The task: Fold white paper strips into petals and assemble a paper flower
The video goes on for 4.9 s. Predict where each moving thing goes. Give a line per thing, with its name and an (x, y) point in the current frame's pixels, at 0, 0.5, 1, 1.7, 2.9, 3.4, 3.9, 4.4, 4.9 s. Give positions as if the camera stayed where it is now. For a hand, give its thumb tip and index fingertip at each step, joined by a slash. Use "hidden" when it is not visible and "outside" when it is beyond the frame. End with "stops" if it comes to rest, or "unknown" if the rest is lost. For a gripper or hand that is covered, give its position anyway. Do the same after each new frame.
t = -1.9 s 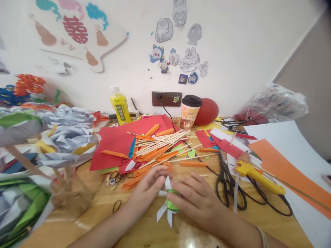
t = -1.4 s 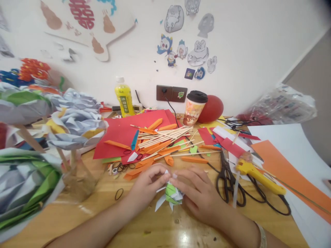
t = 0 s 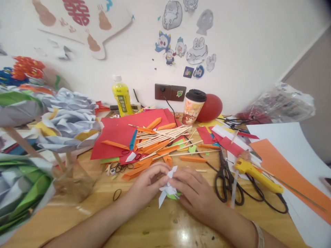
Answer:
white and green paper flower: (170, 189) (169, 185) (170, 185) (173, 182) (172, 185) (172, 186) (169, 187) (171, 187) (168, 186)
left hand: (171, 178)/(171, 180) (169, 174)/(167, 176) (168, 174)/(167, 176) (170, 177)/(170, 177) (169, 178)/(167, 180) (170, 175)/(167, 176) (170, 176)/(166, 177) (166, 171)/(169, 171) (168, 173)/(167, 175)
right hand: (182, 188)/(170, 182) (180, 190)/(173, 187) (182, 185)/(173, 181) (182, 180)/(173, 174) (183, 184)/(171, 178) (181, 185)/(171, 180) (179, 186)/(170, 185) stops

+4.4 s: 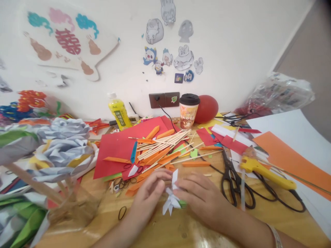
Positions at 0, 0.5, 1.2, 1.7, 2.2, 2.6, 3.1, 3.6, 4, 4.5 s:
white and green paper flower: (174, 198) (171, 197) (172, 198) (173, 199) (175, 199) (172, 203) (170, 201) (169, 203) (167, 197) (169, 194)
left hand: (167, 182)/(171, 181) (170, 183)/(169, 185) (169, 185)/(169, 185) (169, 184)/(169, 184) (163, 176)/(173, 176) (171, 186)/(170, 186) (170, 185)/(169, 188) (171, 186)/(168, 189) (169, 181)/(167, 181) (166, 180)/(166, 178)
right hand: (184, 197)/(175, 194) (184, 197)/(174, 194) (178, 207)/(172, 194) (178, 214)/(172, 187) (182, 207)/(175, 188) (182, 205)/(172, 196) (180, 208)/(171, 193) (181, 207)/(169, 198) (179, 211)/(169, 189) (179, 217)/(172, 183)

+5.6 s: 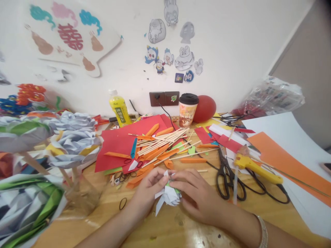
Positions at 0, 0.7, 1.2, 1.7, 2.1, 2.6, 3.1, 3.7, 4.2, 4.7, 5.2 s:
white and green paper flower: (170, 194) (170, 196) (170, 191) (175, 188) (172, 193) (179, 187) (178, 189) (173, 194) stops
left hand: (168, 176)/(168, 180) (170, 178)/(168, 181) (166, 175)/(167, 178) (172, 179)/(172, 176) (170, 178)/(169, 180) (170, 186)/(170, 186) (172, 188)/(171, 185) (172, 180)/(172, 186) (169, 176)/(169, 180) (168, 175)/(167, 181) (169, 176)/(167, 183)
right hand: (185, 193)/(169, 186) (184, 199)/(169, 188) (182, 200)/(170, 181) (182, 188)/(172, 180) (181, 193)/(172, 187) (186, 171)/(178, 166) (186, 191)/(177, 176) (178, 194)/(170, 185) (170, 208)/(168, 184) (172, 200)/(165, 183) (170, 201)/(166, 183)

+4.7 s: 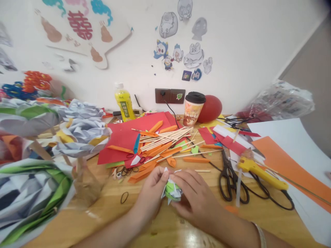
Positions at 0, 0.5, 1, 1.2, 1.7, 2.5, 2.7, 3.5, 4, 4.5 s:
white and green paper flower: (172, 191) (174, 191) (184, 178) (187, 174) (185, 177) (183, 180) (186, 172) (184, 182) (183, 177) (185, 180)
left hand: (172, 172)/(170, 178) (173, 173)/(170, 180) (164, 170)/(172, 179) (184, 192)/(176, 200) (180, 192)/(184, 200) (175, 185)/(175, 201) (187, 205)/(176, 205) (179, 191)/(177, 204) (181, 194)/(177, 198) (179, 194)/(180, 200)
right hand: (175, 198)/(169, 180) (173, 199)/(170, 180) (180, 186)/(183, 170) (183, 181)/(186, 167) (181, 180)/(182, 172) (185, 197)/(180, 167) (183, 182)/(185, 163) (185, 196)/(180, 165) (179, 185)/(180, 173) (181, 190)/(179, 169)

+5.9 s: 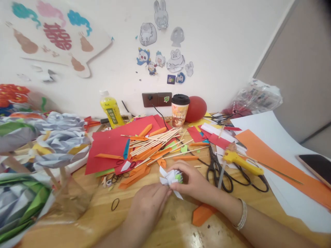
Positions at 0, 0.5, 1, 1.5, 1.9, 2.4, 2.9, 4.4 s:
white and green paper flower: (173, 178) (173, 174) (172, 175) (173, 173) (174, 170) (173, 173) (173, 177) (169, 179)
left hand: (168, 191)/(169, 198) (173, 195)/(165, 197) (166, 191)/(163, 200) (165, 188)/(162, 196) (167, 191)/(158, 182) (166, 190)/(162, 201) (164, 189)/(167, 192) (162, 175)/(165, 174)
right hand: (170, 186)/(168, 173) (170, 177)/(171, 168) (168, 180)/(168, 170) (169, 180)/(167, 168) (171, 181)/(170, 163) (170, 179)/(169, 169) (174, 189)/(167, 164) (169, 194)/(166, 173)

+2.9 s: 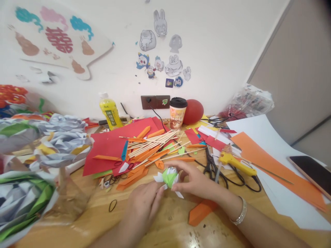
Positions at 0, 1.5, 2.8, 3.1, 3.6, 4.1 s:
white and green paper flower: (170, 178) (167, 180) (162, 191) (162, 191) (163, 187) (163, 191)
left hand: (162, 189)/(164, 192) (159, 176)/(162, 175) (162, 181)/(160, 183) (160, 178)/(158, 182) (160, 179)/(162, 173) (162, 186)/(163, 182)
right hand: (171, 189)/(165, 165) (166, 194)/(164, 173) (166, 198)/(159, 188) (166, 205)/(158, 185) (169, 188)/(167, 180) (167, 189)/(161, 183)

